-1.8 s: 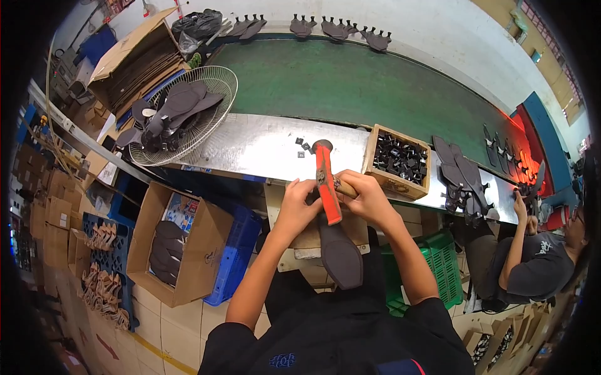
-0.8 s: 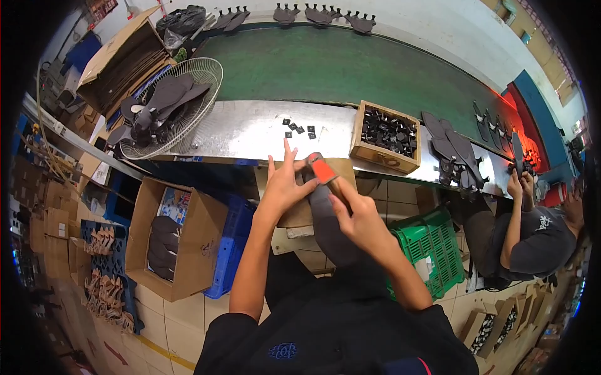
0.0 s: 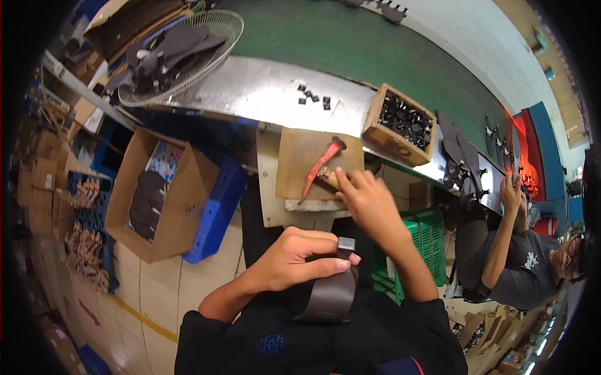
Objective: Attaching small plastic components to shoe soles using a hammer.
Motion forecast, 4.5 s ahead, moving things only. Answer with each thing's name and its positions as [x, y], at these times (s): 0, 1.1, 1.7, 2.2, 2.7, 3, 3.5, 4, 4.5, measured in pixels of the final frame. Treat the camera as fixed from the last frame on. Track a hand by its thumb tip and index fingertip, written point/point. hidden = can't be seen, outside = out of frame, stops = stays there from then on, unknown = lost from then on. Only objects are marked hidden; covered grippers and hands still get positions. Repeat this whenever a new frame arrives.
red-headed hammer with wooden handle: [331, 177] [351, 187] [351, 187] [334, 182] [429, 262] [425, 232] [458, 197] [388, 148] [341, 124]
dark gray heeled shoe sole: [333, 286] [260, 244] [184, 51] [194, 50] stops
dark gray heeled shoe sole: [469, 159] [469, 159] [505, 135] [319, 207] [324, 192] [324, 192] [324, 192] [324, 192] [318, 204]
small black plastic heel tip: hidden hidden hidden hidden hidden hidden [415, 133] [349, 166] [323, 142]
left hand: [343, 264]/[350, 255] [330, 191]/[330, 185] [270, 56]/[245, 15] [331, 166]/[319, 149] [372, 130]/[378, 118] [400, 129]/[400, 127] [413, 135]/[412, 130] [342, 166]/[346, 144] [324, 151]/[319, 141]
right hand: [342, 196]/[340, 170] [410, 204]/[412, 183] [493, 146]/[499, 137] [337, 208]/[366, 173] [416, 252]/[412, 260] [414, 225]/[407, 232] [433, 191]/[429, 181] [355, 168]/[356, 159] [335, 138]/[338, 134]

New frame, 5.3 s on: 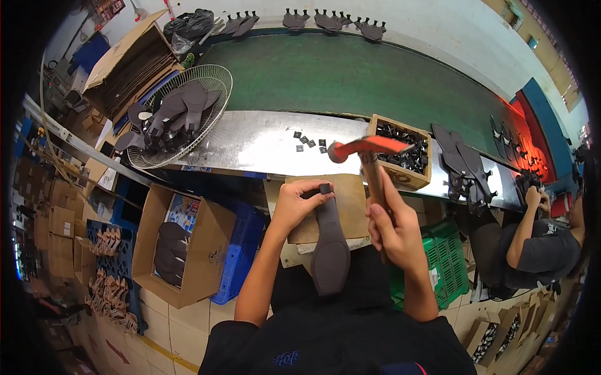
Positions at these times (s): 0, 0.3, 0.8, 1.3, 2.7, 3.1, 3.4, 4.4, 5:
red-headed hammer with wooden handle: [372, 171] [362, 192] [366, 215] [372, 205] [355, 216] stops
dark gray heeled shoe sole: [330, 244] [329, 243] [330, 243] [329, 241] [284, 190] [178, 91] [182, 97] stops
dark gray heeled shoe sole: hidden hidden hidden hidden hidden hidden hidden [477, 164] [514, 103]
left hand: [328, 196]/[330, 187] [328, 195]/[330, 185] [333, 211]/[301, 156] [322, 206]/[317, 184] [235, 138]/[236, 141] [144, 113]/[130, 118] [231, 137]/[223, 122] [282, 176]/[279, 158] [338, 168]/[329, 135]
right hand: [368, 210]/[371, 176] [363, 228]/[367, 191] [364, 244]/[371, 212] [373, 236]/[379, 201] [424, 235]/[423, 215] [484, 170]/[489, 168] [462, 171]/[466, 169] [482, 160]/[485, 166] [526, 105]/[527, 88]

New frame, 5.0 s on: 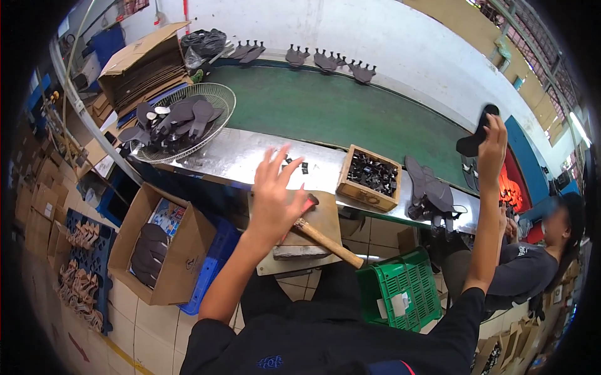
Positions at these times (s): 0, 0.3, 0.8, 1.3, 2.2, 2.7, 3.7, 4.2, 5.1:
red-headed hammer with wooden handle: [315, 234] [315, 234] [393, 268] [416, 260] [365, 186] [315, 198] [324, 215] [341, 211] [319, 238]
dark gray heeled shoe sole: [477, 134] [276, 229] [301, 243] [300, 248] [301, 247] [305, 262] [305, 261] [305, 259] [322, 339]
small black plastic heel tip: hidden hidden hidden hidden [335, 202] [304, 206] [304, 209] [302, 208] [329, 289]
left hand: [306, 189]/[301, 161] [308, 237]/[304, 211] [296, 205]/[272, 184] [360, 171]/[362, 169] [317, 185]/[307, 173] [306, 216]/[303, 203] [302, 214]/[305, 205] [306, 228]/[276, 179] [333, 303]/[334, 311]
right hand: [490, 134]/[490, 118] [315, 254]/[332, 202] [384, 277]/[389, 282] [400, 262]/[398, 275] [339, 209]/[339, 203] [312, 211]/[311, 201] [332, 241]/[337, 211] [341, 245]/[348, 214] [335, 275]/[319, 264]

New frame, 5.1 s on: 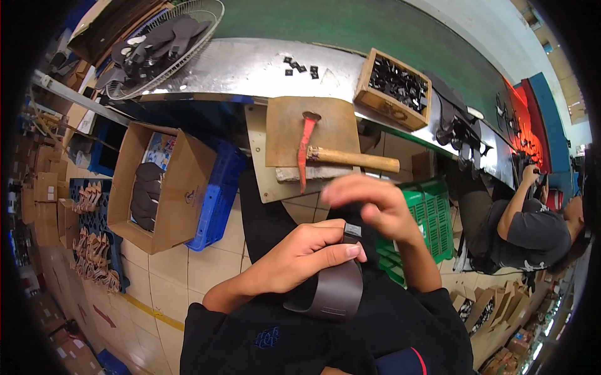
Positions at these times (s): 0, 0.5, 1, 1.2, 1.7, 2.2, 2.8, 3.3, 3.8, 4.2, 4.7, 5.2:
red-headed hammer with wooden handle: [332, 157] [332, 157] [332, 157] [332, 157] [332, 157] [332, 157] [332, 157] [332, 157] [332, 157] [332, 157] [393, 166] [447, 212]
dark gray heeled shoe sole: [336, 286] [355, 312] [363, 311] [363, 313] [354, 306] [340, 303] [131, 45] [144, 44] hidden hidden hidden hidden
dark gray heeled shoe sole: hidden hidden hidden hidden hidden hidden [461, 129] [506, 124] [448, 117] [359, 115] [287, 174] [334, 133]
small black plastic heel tip: [352, 231] [380, 259] [389, 255] [390, 256] [387, 250] [378, 251] hidden hidden hidden hidden hidden hidden
left hand: [357, 252]/[355, 258] [380, 272]/[382, 288] [386, 273]/[388, 287] [387, 273]/[388, 288] [390, 261]/[389, 284] [378, 261]/[380, 283] [87, 73]/[94, 76] [99, 61]/[88, 87] [250, 70]/[241, 56] [226, 99]/[222, 79] [265, 90]/[265, 79] [375, 87]/[383, 87]
right hand: [360, 211]/[339, 193] [406, 251]/[369, 262] [416, 238]/[376, 262] [417, 238]/[379, 264] [410, 241]/[369, 251] [390, 256]/[362, 241] [478, 143]/[481, 138] [513, 136]/[506, 135] [393, 105]/[376, 92] [322, 162]/[319, 141] [385, 180]/[394, 180] [436, 202]/[427, 212]

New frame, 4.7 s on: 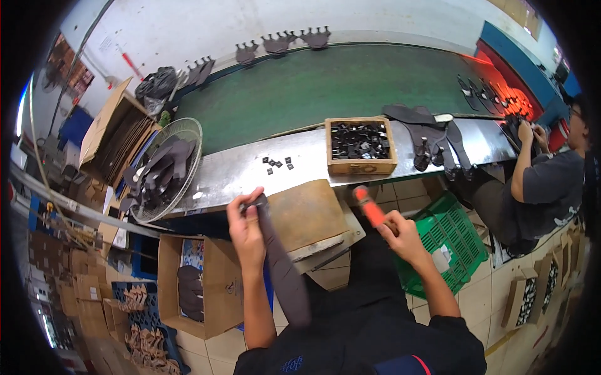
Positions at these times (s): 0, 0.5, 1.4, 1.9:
red-headed hammer with wooden handle: [379, 217] [447, 232] [433, 209] [403, 199]
dark gray heeled shoe sole: [281, 262] [305, 222] stops
left hand: [249, 205]/[247, 195] [342, 153]/[350, 150] [342, 146]/[343, 145] [339, 222]/[338, 208]
right hand: [375, 232]/[385, 228] [432, 228]/[429, 240] [417, 206]/[408, 215] [368, 214]/[359, 198]

